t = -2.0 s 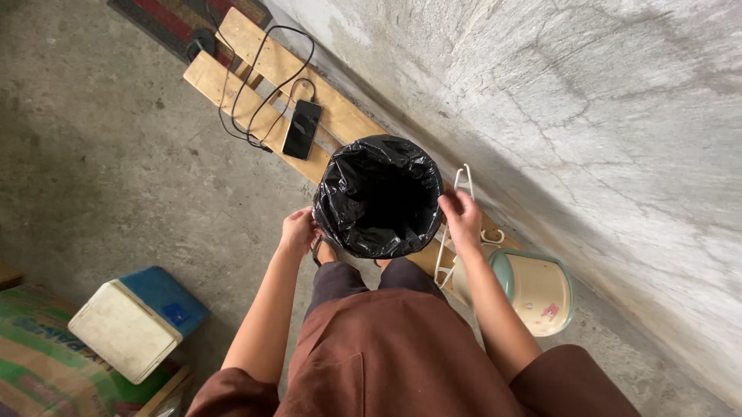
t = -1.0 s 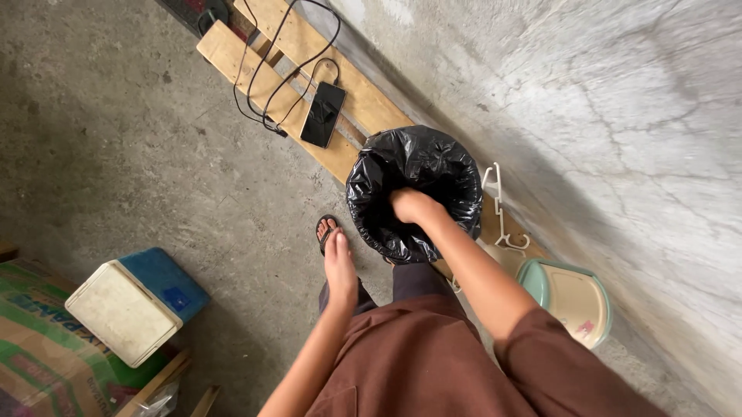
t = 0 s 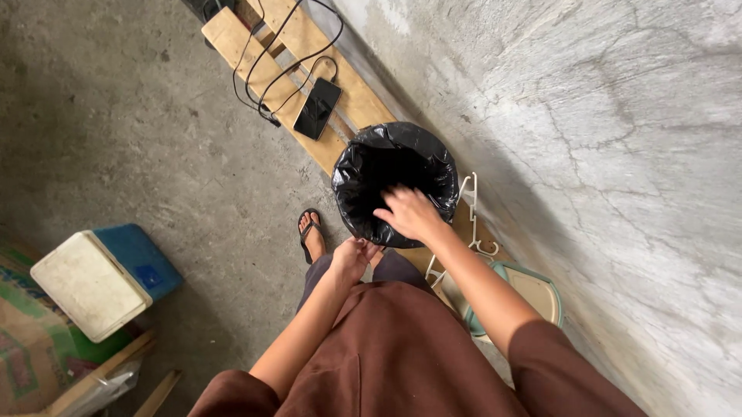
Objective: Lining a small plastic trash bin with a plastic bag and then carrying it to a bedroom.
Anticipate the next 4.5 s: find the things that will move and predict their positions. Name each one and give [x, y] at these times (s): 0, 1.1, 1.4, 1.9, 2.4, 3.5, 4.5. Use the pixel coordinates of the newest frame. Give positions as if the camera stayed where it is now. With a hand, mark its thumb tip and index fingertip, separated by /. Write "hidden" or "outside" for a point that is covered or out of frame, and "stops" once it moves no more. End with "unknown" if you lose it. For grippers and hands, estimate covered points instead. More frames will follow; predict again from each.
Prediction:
small bin lined with a black bag: [395, 185] outside outside outside outside outside hidden
left hand: [363, 241]/[364, 238] outside outside outside outside outside outside
right hand: [378, 210]/[385, 195] outside outside outside outside outside outside

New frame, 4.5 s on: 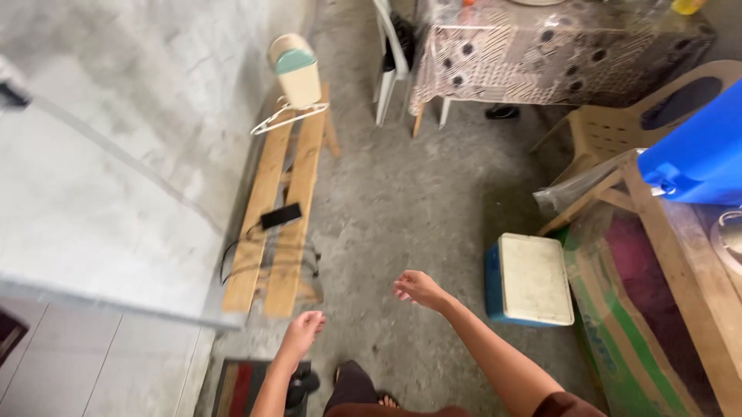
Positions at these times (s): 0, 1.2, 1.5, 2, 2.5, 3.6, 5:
left hand: [317, 315]/[322, 315] outside/[368, 6] outside outside outside outside outside
right hand: [396, 282]/[398, 288] outside outside outside outside outside outside

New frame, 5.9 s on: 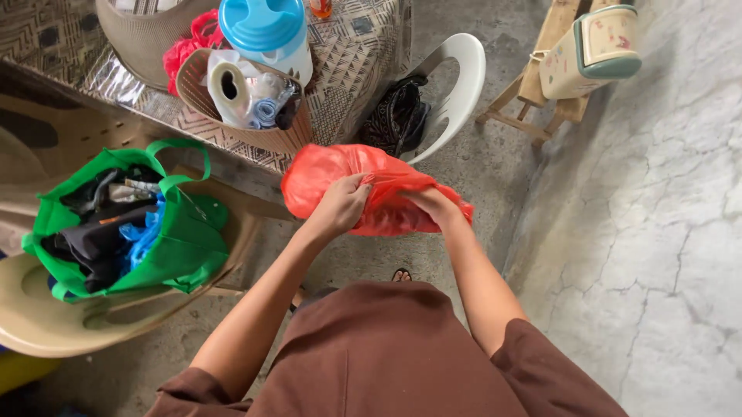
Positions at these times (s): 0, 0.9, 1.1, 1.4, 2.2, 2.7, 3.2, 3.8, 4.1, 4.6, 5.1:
orange-red plastic bag: [371, 189] [390, 259] [396, 206] [415, 193] [393, 207] [367, 216] [199, 235] [57, 252] [14, 268] [2, 273] [2, 273]
bunch of white, black and blue plastic bags: hidden [399, 270] [420, 227] [420, 218] [422, 183] [361, 199] [245, 181] [123, 174] [153, 156] [107, 170] [46, 151]
left hand: [366, 183]/[376, 188] [363, 212]/[362, 209] [334, 185]/[337, 187] [358, 189]/[373, 195] [331, 194]/[345, 186] [322, 207]/[338, 200] [122, 264]/[132, 251] [7, 229]/outside outside [1, 264]/outside [0, 259]/outside
right hand: [396, 189]/[391, 179] [385, 280]/[388, 263] [400, 251]/[400, 245] [422, 200]/[411, 202] [413, 202]/[405, 185] [369, 212]/[369, 212] [233, 202]/[230, 202] [108, 182]/[100, 178] [170, 136]/[169, 142] [118, 158]/[122, 143] [137, 152]/[131, 134]

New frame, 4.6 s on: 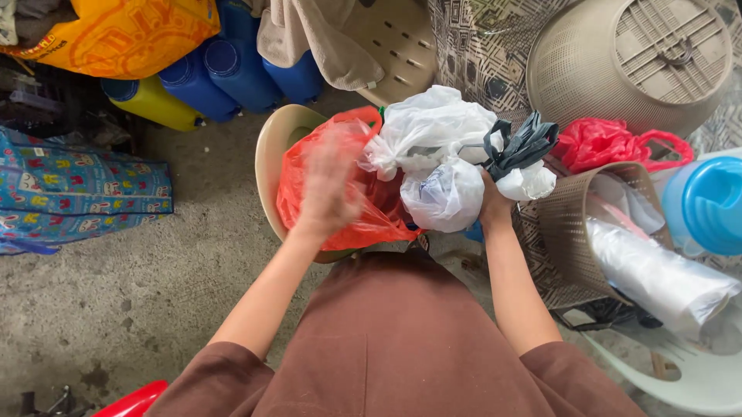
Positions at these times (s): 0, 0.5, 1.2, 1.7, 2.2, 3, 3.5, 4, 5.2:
orange-red plastic bag: [339, 185] [339, 185] [339, 185] [330, 196] [261, 216] [258, 198] [243, 202] [347, 201] outside
bunch of white, black and blue plastic bags: [454, 160] [483, 152] [446, 155] [433, 176] [403, 173] [387, 162] [385, 166] [416, 152] [416, 152]
left hand: [357, 187]/[356, 144] [357, 179]/[363, 154] [428, 171]/[427, 133] [314, 155]/[309, 142] [253, 174]/[250, 148] [326, 143]/[326, 147] [322, 146]/[315, 155] [435, 183]/[441, 165] outside
right hand: [478, 169]/[488, 155] [509, 197]/[519, 175] [423, 189]/[434, 154] [443, 175]/[449, 164] [396, 175]/[403, 152] [377, 156]/[373, 145] [359, 163]/[367, 154] [387, 248]/[392, 220] outside

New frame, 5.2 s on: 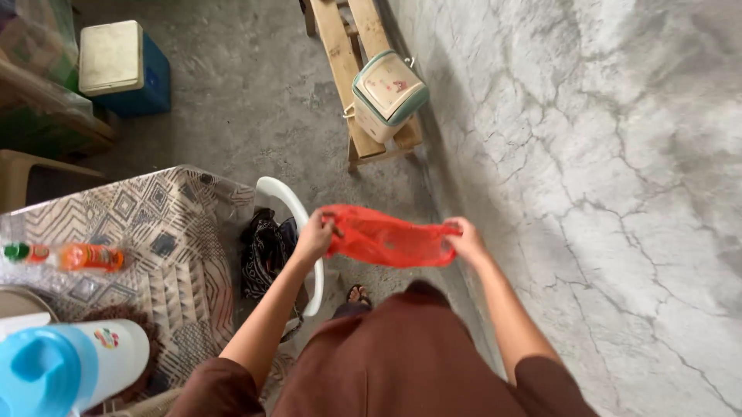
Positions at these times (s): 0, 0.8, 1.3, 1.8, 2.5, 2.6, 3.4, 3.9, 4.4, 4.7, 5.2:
orange-red plastic bag: [388, 236] [339, 93] [321, 58] [323, 61] [329, 147] [308, 174] outside outside outside outside outside
left hand: [331, 220]/[335, 216] [318, 87]/[314, 86] [295, 50]/[294, 48] [254, 44]/[254, 36] [310, 154]/[306, 148] [294, 184]/[293, 177] outside outside outside outside outside
right hand: [446, 235]/[444, 221] [412, 73]/[421, 82] [346, 52]/[348, 42] [341, 34]/[331, 40] [317, 111]/[290, 103] [331, 141]/[275, 119] outside outside outside outside outside

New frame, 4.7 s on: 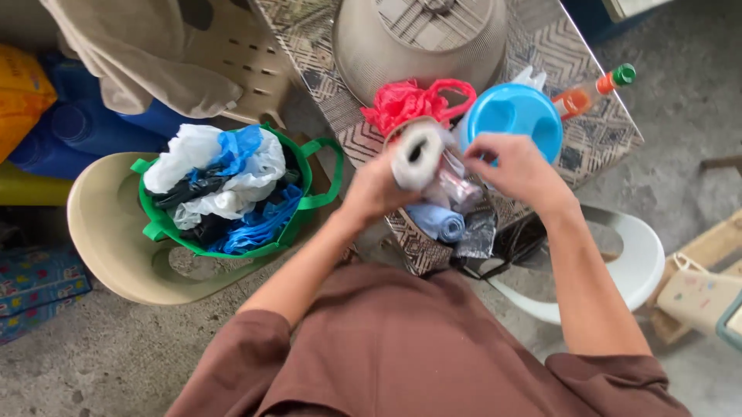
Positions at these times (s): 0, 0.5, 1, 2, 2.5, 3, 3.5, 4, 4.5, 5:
orange-red plastic bag: [413, 154] [429, 147] stops
roll of clear plastic bags: [419, 156] [401, 136] [392, 136] [561, 194] [582, 229] [561, 226] [563, 242] [553, 241] [595, 264] [590, 256]
left hand: [424, 184]/[424, 148] [421, 169]/[405, 130] [423, 169]/[403, 139] [525, 201]/[526, 191] [494, 162]/[511, 172] [555, 197]/[550, 180] [418, 116]/[428, 140] [397, 104]/[396, 127] [624, 262]/[646, 203] [609, 299]/[610, 275]
right hand: [468, 154]/[470, 143] [444, 241]/[441, 208] [464, 165]/[463, 151] [590, 199]/[581, 178] [665, 238]/[594, 191] [627, 229]/[569, 186] [649, 237]/[576, 207] [639, 245]/[561, 215] [675, 258]/[613, 232] [614, 241]/[619, 226]

